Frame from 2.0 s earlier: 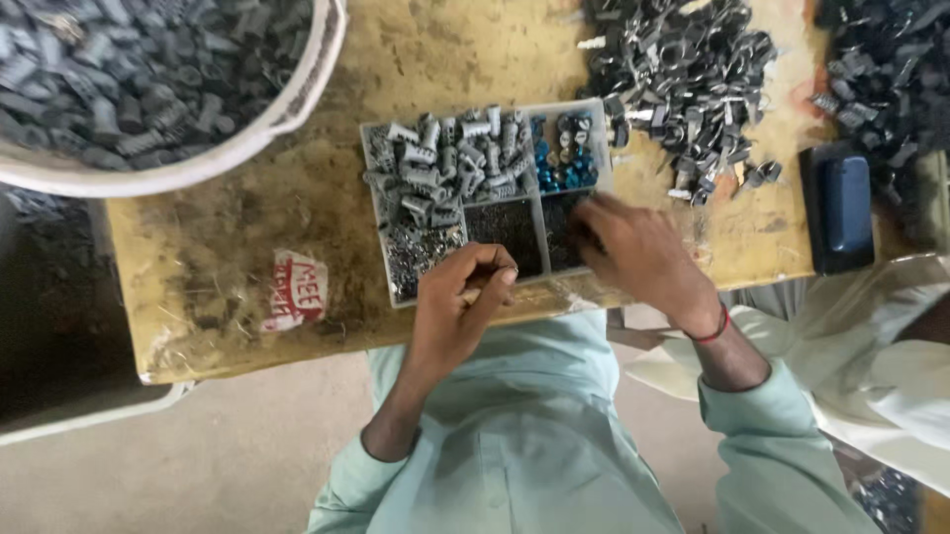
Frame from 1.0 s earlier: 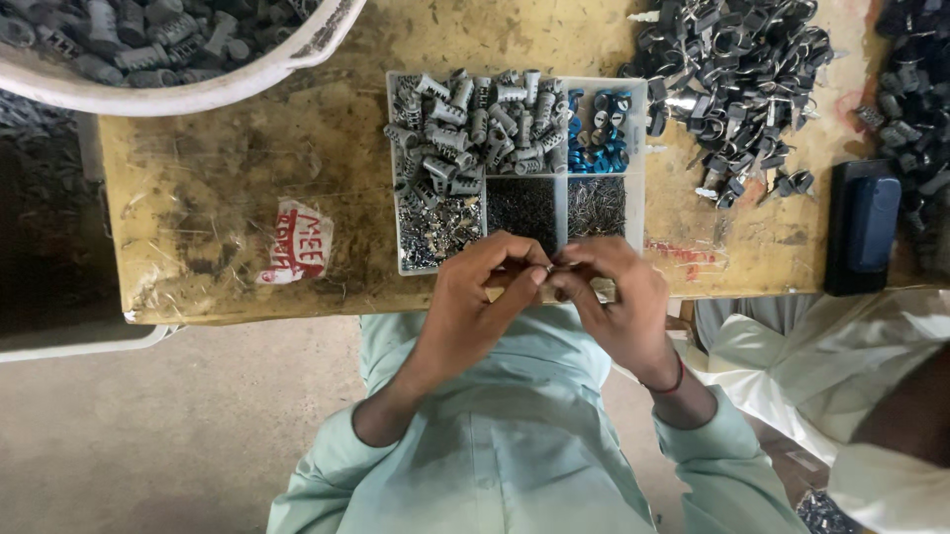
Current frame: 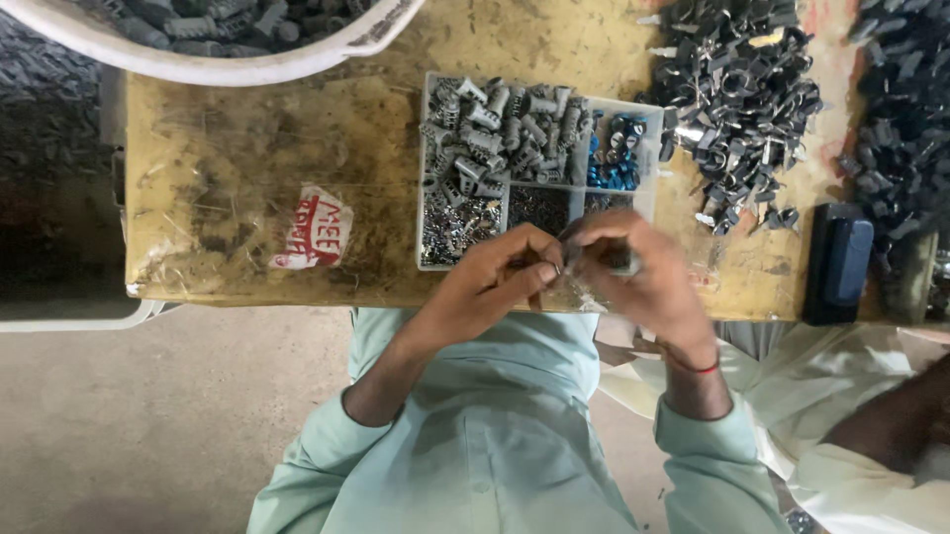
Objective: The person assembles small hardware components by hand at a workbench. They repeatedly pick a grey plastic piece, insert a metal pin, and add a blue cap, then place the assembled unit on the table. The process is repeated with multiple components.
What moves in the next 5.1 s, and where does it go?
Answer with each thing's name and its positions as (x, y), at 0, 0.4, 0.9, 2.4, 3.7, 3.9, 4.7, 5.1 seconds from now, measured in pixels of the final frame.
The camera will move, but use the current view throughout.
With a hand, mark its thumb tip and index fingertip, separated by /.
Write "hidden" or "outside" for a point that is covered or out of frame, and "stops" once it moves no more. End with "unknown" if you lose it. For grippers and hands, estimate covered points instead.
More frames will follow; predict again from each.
grey slotted plastic cylinder: (572, 258) (562, 271) (559, 279) (557, 280) (567, 269) (571, 272) (545, 253) (560, 261)
blue metal cap: hidden hidden hidden hidden (574, 271) (580, 274) (547, 254) (560, 264)
left hand: (548, 270)/(554, 265) (547, 280)/(543, 280) (547, 278)/(540, 278) (554, 293)/(553, 278) (541, 308)/(568, 280) (551, 307)/(567, 282) (561, 262)/(569, 236) (569, 268)/(583, 242)
right hand: (583, 254)/(588, 224) (573, 277)/(561, 246) (596, 290)/(562, 262) (627, 154)/(636, 147) (596, 284)/(592, 253) (607, 276)/(597, 258) (706, 173)/(705, 156) (725, 213)/(729, 202)

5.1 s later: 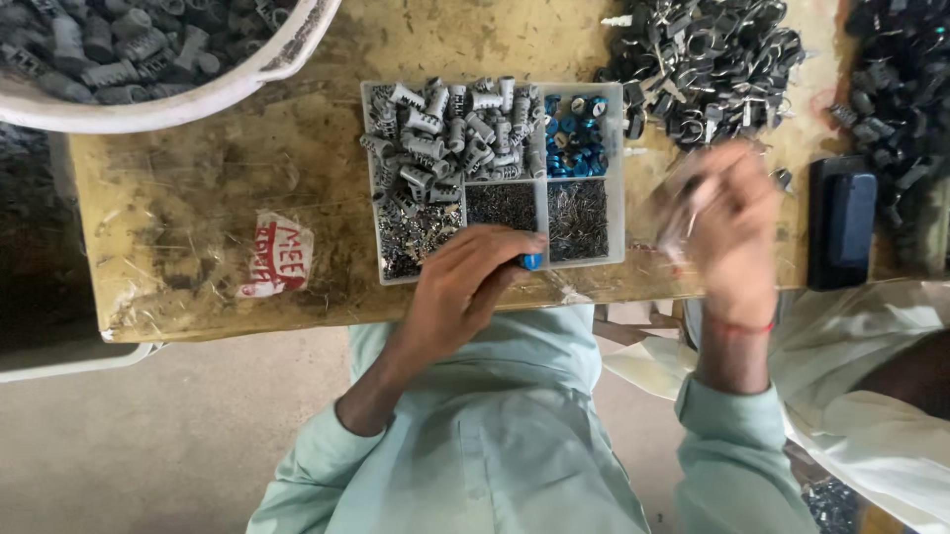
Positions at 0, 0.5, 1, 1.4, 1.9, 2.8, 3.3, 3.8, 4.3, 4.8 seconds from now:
grey slotted plastic cylinder: (520, 263) (583, 204) (641, 150) stops
blue metal cap: (530, 261) (569, 230) (611, 196) (646, 168) stops
black-headed keys on a ring: (683, 208) (545, 275) (607, 227) (653, 192) stops
tiny metal clip with pin: hidden hidden hidden hidden (431, 250) (511, 254) (508, 259) (509, 264) (510, 279) (523, 270)
left hand: (523, 272)/(530, 244) (519, 290)/(531, 262) (450, 239)/(444, 235) (435, 249)/(424, 246) (424, 253)/(417, 239) (496, 262)/(496, 244) (496, 265)/(500, 242) (491, 273)/(494, 251) (496, 284)/(498, 265) (514, 278)/(514, 263)
right hand: (685, 193)/(686, 182) (571, 281)/(548, 250) (650, 199)/(682, 148) (513, 253)/(504, 222) (495, 251)/(498, 235) (522, 254)/(522, 244) (519, 260)/(519, 255) (523, 262)/(521, 256) (527, 274)/(521, 267) (535, 274)/(543, 235)

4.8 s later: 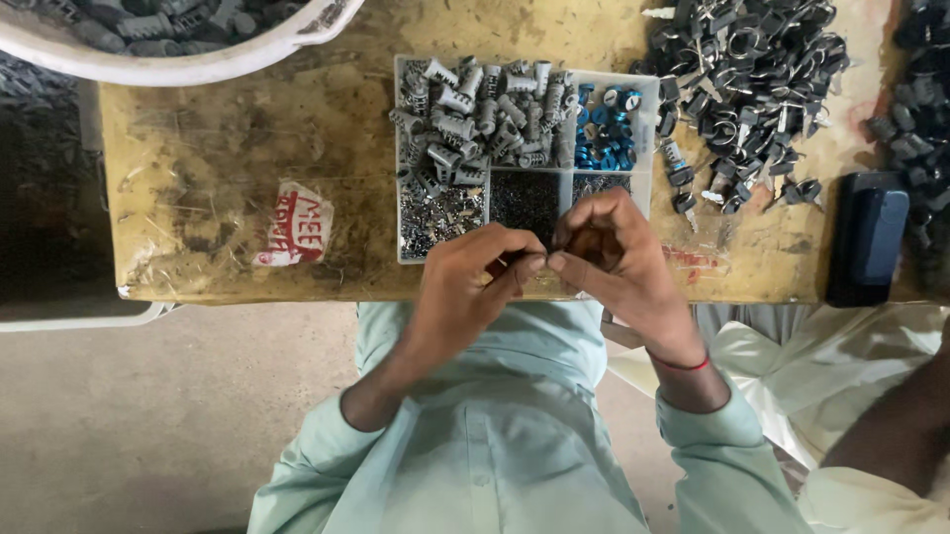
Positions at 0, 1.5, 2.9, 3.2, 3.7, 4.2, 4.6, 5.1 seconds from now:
grey slotted plastic cylinder: hidden hidden hidden hidden (531, 128) (565, 255) (553, 276) (550, 289)
tiny metal clip with pin: (546, 258) (557, 259) (529, 275) (530, 268) (527, 266) (549, 280) hidden hidden
left hand: (536, 266)/(538, 251) (546, 264)/(545, 253) (523, 285)/(527, 276) (523, 273)/(528, 270) (521, 270)/(525, 267) (537, 280)/(541, 277) (539, 284)/(526, 286) (531, 296)/(523, 294)
right hand: (557, 263)/(569, 225) (592, 250)/(592, 244) (538, 286)/(536, 270) (562, 138)/(563, 123) (534, 140)/(548, 112) (570, 261)/(557, 237) (586, 284)/(546, 256) (577, 294)/(545, 269)

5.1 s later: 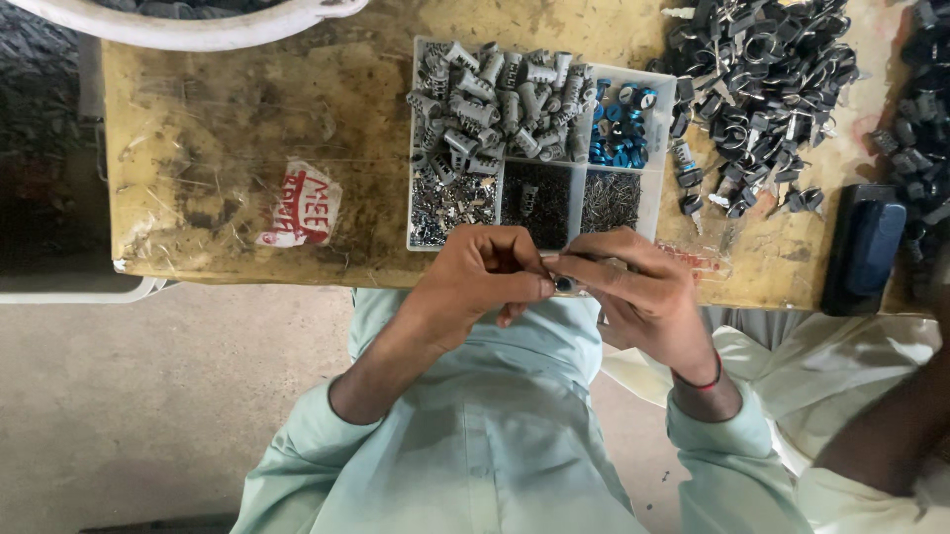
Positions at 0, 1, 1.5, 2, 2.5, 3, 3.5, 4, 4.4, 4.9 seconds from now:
grey slotted plastic cylinder: (681, 153) (681, 153) (681, 153) (681, 153) (681, 153) (686, 153) (543, 206) hidden hidden hidden
blue metal cap: (686, 168) (686, 168) (686, 168) (686, 168) (686, 168) (692, 166) (563, 219) hidden hidden hidden
black-headed keys on a ring: (690, 193) (690, 193) (690, 193) (690, 193) (690, 193) (702, 197) (603, 244) (573, 275) hidden hidden
grey slotted plastic cylinder: (564, 282) (551, 269) (555, 277) (553, 255) (553, 260) (552, 265) (558, 264) hidden hidden hidden
left hand: (545, 287)/(536, 285) (548, 271)/(539, 262) (545, 278)/(553, 262) (540, 270)/(546, 260) (532, 274)/(562, 242) (560, 269)/(574, 247) (556, 279)/(571, 250) (548, 272)/(554, 242) (507, 266)/(503, 267) (458, 221)/(456, 218)
right hand: (589, 288)/(561, 261) (569, 279)/(556, 248) (627, 128)/(631, 110) (628, 126)/(638, 111) (566, 265)/(573, 239) (700, 212)/(724, 193) (597, 267)/(648, 248) (544, 303)/(582, 247) (632, 238)/(661, 161) (551, 237)/(553, 210)

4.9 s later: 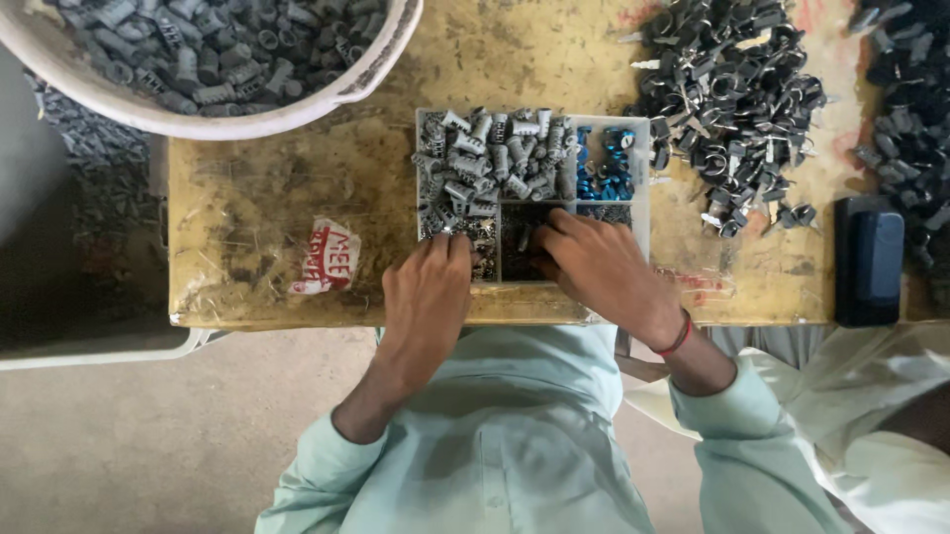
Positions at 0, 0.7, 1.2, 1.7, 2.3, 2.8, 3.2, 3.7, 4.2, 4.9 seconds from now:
tiny metal clip with pin: hidden hidden (536, 277) (540, 285) (539, 286) (530, 250) (530, 252) (526, 261) (529, 262) (547, 274)
left hand: (462, 258)/(460, 256) (485, 276)/(485, 264) (520, 281)/(523, 265) (528, 287)/(537, 270) (530, 294)/(531, 278) (524, 261)/(523, 245) (524, 260)/(524, 246) (520, 266)/(520, 252) (522, 265)/(524, 254) (530, 279)/(537, 272)
right hand: (547, 266)/(546, 242) (560, 251)/(560, 239) (553, 273)/(543, 272) (550, 281)/(532, 288) (552, 288)/(552, 258) (541, 252)/(539, 243) (541, 247)/(543, 238) (600, 256)/(605, 239) (612, 225)/(611, 218) (560, 277)/(560, 273)

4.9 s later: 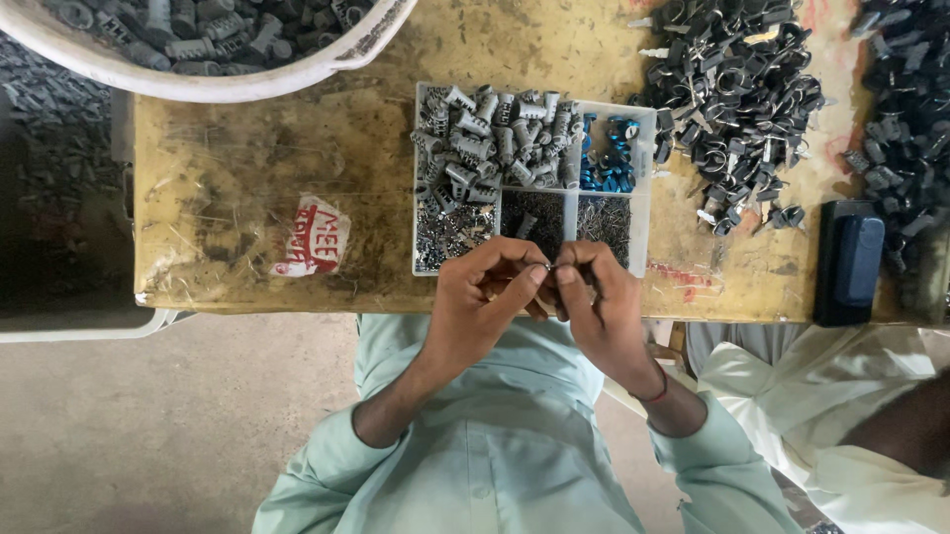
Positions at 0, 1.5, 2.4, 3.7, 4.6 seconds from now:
grey slotted plastic cylinder: (525, 227) hidden (564, 266) (558, 277) (552, 285)
tiny metal clip with pin: (551, 267) (518, 275) (539, 281) (546, 282) hidden
left hand: (535, 271)/(542, 265) (506, 273)/(512, 269) (529, 282)/(535, 280) (541, 286)/(538, 287) (542, 291)/(540, 283)
right hand: (563, 270)/(562, 266) (537, 235)/(518, 214) (558, 280)/(568, 255) (569, 275)/(565, 256) (576, 306)/(562, 279)

